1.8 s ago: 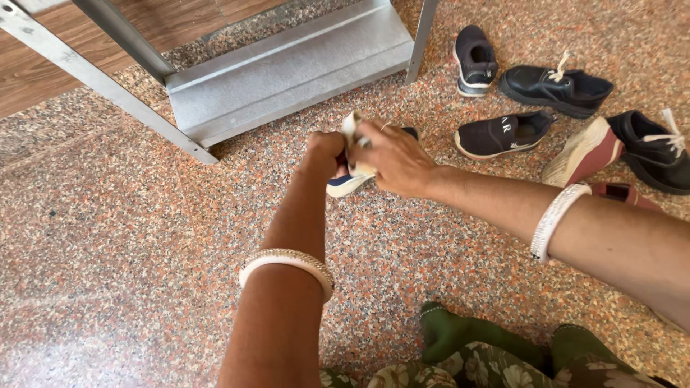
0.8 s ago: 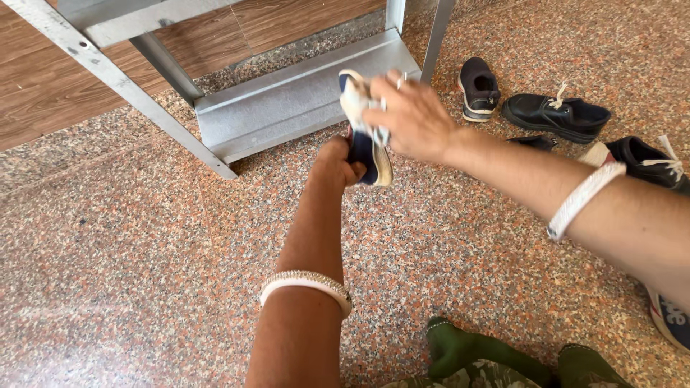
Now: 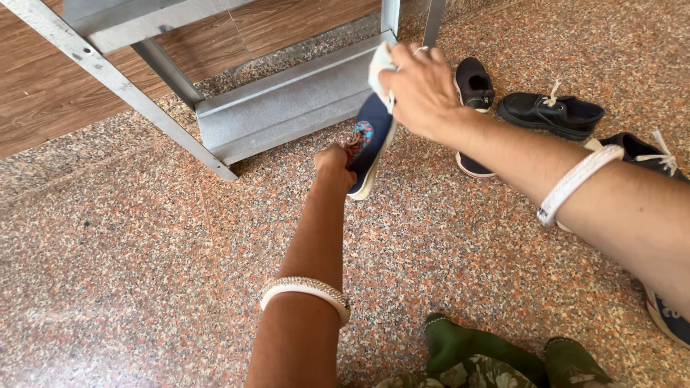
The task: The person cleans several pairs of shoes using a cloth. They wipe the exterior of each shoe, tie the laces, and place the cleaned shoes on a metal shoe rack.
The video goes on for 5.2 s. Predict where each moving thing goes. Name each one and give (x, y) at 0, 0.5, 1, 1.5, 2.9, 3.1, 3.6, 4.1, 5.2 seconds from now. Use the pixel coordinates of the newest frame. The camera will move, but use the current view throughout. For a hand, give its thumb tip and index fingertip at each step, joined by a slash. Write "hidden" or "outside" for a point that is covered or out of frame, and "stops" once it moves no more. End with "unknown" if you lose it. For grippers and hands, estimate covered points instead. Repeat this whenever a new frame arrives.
navy sneaker with cream sole: (370, 142) (378, 149) (363, 170) (394, 172) (390, 190) (389, 189) (388, 173) (372, 141) (385, 156)
pale striped cloth: (382, 71) (396, 116) (388, 166) (373, 110) (386, 137) (398, 144) (421, 156) (395, 129) (457, 153)
left hand: (337, 150)/(343, 152) (347, 133)/(348, 132) (349, 121)/(350, 122) (351, 75)/(369, 102) (370, 88)/(372, 116) (371, 92)/(378, 109) (383, 79)/(374, 113) (356, 75)/(369, 92) (348, 114)/(346, 112)
right hand: (395, 110)/(384, 95) (409, 135)/(397, 122) (394, 192)/(388, 169) (373, 110)/(383, 111) (388, 142)/(388, 127) (380, 107)/(382, 106) (391, 125)/(397, 122) (390, 103)/(387, 105) (432, 138)/(422, 152)

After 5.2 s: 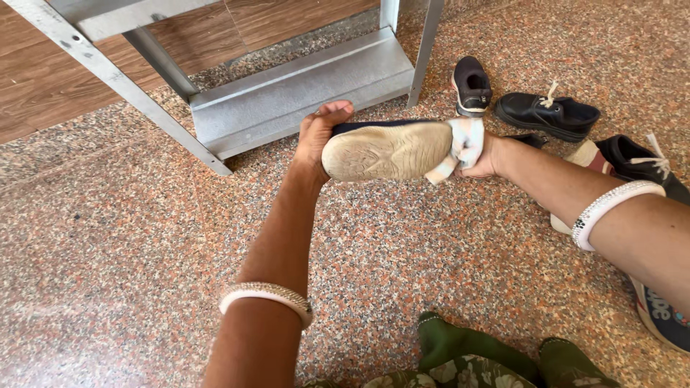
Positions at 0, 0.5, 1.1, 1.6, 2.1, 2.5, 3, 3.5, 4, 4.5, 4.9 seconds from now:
navy sneaker with cream sole: (388, 151) (382, 184) (385, 198) (380, 192) (352, 202) (307, 187) (288, 164) (295, 156) (298, 150) (347, 159) (342, 170)
pale striped cloth: (461, 148) (443, 206) (407, 195) stops
left hand: (352, 107)/(350, 104) (376, 156)/(379, 156) (392, 199)/(365, 162) (378, 191)/(365, 163) (342, 186)/(338, 175) (307, 193)/(269, 164) (297, 181)/(248, 150) (305, 179)/(273, 130) (306, 177)/(285, 121) (307, 187)/(327, 162) (310, 182)/(319, 166)
right hand: (436, 133)/(426, 148) (427, 183)/(437, 178) (389, 170)/(378, 155) (388, 190)/(381, 155) (350, 186)/(343, 169) (317, 184)/(317, 161) (303, 180)/(308, 192) (314, 144)/(316, 153) (323, 151)/(319, 154) (359, 160)/(345, 167) (358, 155)/(347, 173)

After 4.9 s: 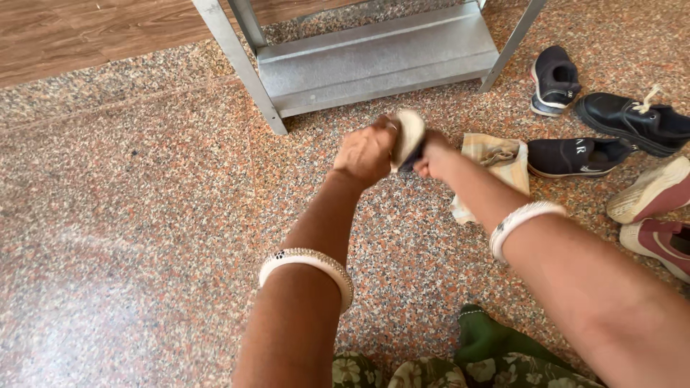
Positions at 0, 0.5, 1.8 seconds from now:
navy sneaker with cream sole: (409, 140) (424, 134) (461, 134)
left hand: (379, 147)/(391, 132) (381, 178)/(376, 116) (418, 152)/(414, 63)
right hand: (423, 129)/(409, 145) (420, 138)/(418, 146) (450, 128)/(444, 142)

